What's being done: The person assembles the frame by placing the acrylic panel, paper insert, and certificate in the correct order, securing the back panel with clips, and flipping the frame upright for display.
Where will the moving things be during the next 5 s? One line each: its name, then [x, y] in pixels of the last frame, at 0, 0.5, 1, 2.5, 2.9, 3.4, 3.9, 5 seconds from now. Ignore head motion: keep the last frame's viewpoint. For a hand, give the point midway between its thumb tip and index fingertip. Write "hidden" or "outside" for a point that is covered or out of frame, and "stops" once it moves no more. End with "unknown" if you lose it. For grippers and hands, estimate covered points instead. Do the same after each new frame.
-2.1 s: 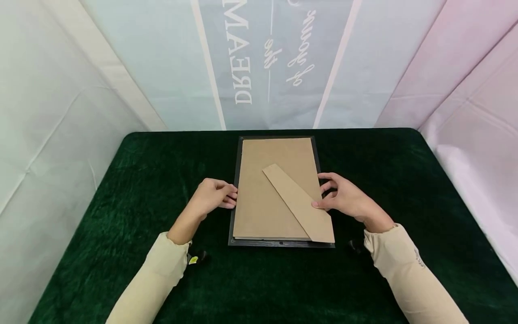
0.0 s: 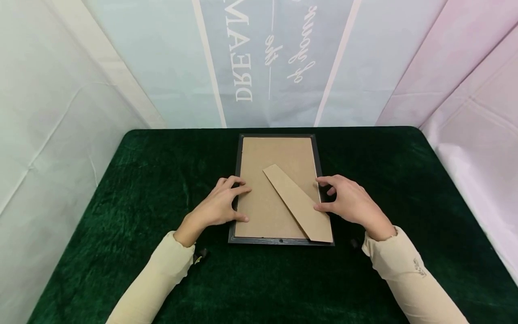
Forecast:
black picture frame: [280, 185] [280, 185] [280, 185] [273, 187] [271, 185] stops
brown back panel with stand: [280, 184] [280, 184] [280, 184] [273, 186] [271, 184] stops
left hand: [253, 205] [258, 214] [253, 203] [234, 184] [234, 175] [244, 184] [294, 232] [288, 203]
right hand: [321, 195] [317, 200] [325, 183] [320, 188] [317, 188] stops

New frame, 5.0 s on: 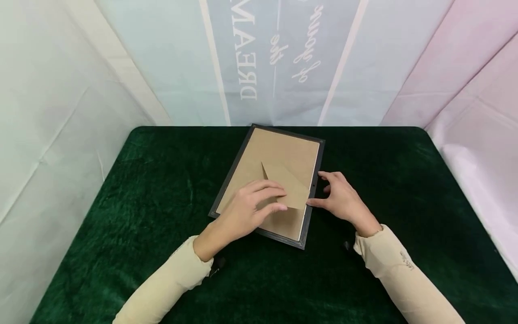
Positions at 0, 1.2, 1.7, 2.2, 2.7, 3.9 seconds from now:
left hand: [291, 203] [282, 180] [283, 181] [284, 181] [284, 181] [293, 233]
right hand: [317, 187] [307, 210] [307, 211] [306, 211] [305, 211] [322, 181]

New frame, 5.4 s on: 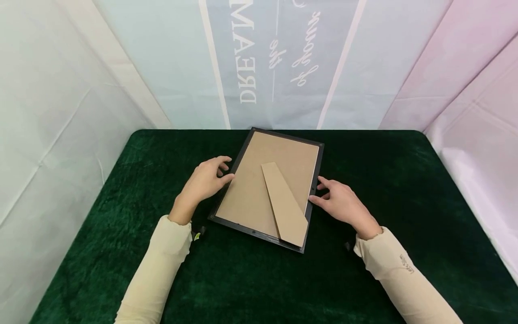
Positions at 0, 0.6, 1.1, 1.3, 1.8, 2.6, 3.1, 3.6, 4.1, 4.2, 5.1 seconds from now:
black picture frame: [272, 185] [272, 185] [274, 184] [280, 184] stops
left hand: [236, 169] [235, 174] [237, 175] [241, 177] [245, 179] stops
right hand: [319, 187] [317, 189] [320, 186] [325, 183] [325, 178] [268, 226] stops

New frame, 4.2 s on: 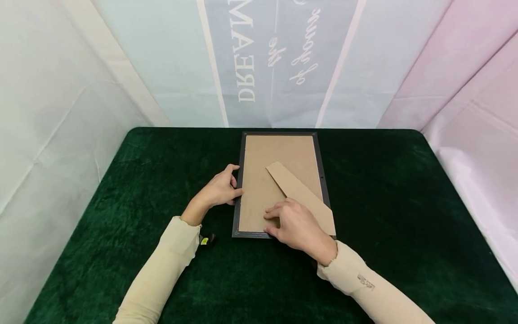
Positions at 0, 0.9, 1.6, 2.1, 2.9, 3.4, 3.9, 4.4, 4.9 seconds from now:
right hand: [267, 226] [269, 224] [259, 214] [249, 192] [245, 191] [247, 191] [247, 190] [252, 162] [250, 145]

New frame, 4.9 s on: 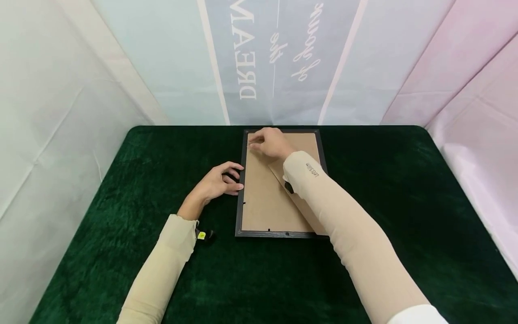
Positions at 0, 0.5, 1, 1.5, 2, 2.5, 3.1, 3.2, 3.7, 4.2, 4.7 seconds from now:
right hand: [252, 143] [251, 145] [252, 145] [253, 146] [254, 145] [258, 150] [276, 170] [280, 173] [300, 192] [304, 201] [308, 200]

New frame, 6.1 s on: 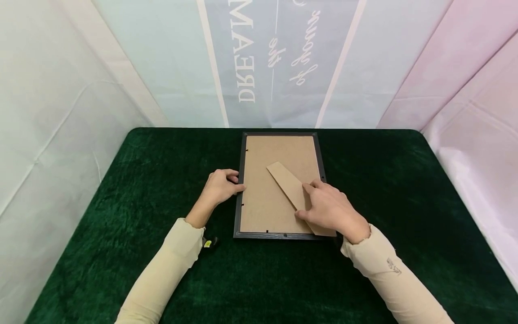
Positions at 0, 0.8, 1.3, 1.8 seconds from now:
black picture frame: [283, 183] [283, 181] [285, 176] [285, 169]
brown back panel with stand: [283, 182] [283, 180] [285, 175] [285, 168]
left hand: [245, 180] [245, 175] [247, 168] [251, 155]
right hand: [305, 200] [304, 197] [308, 192] [313, 187]

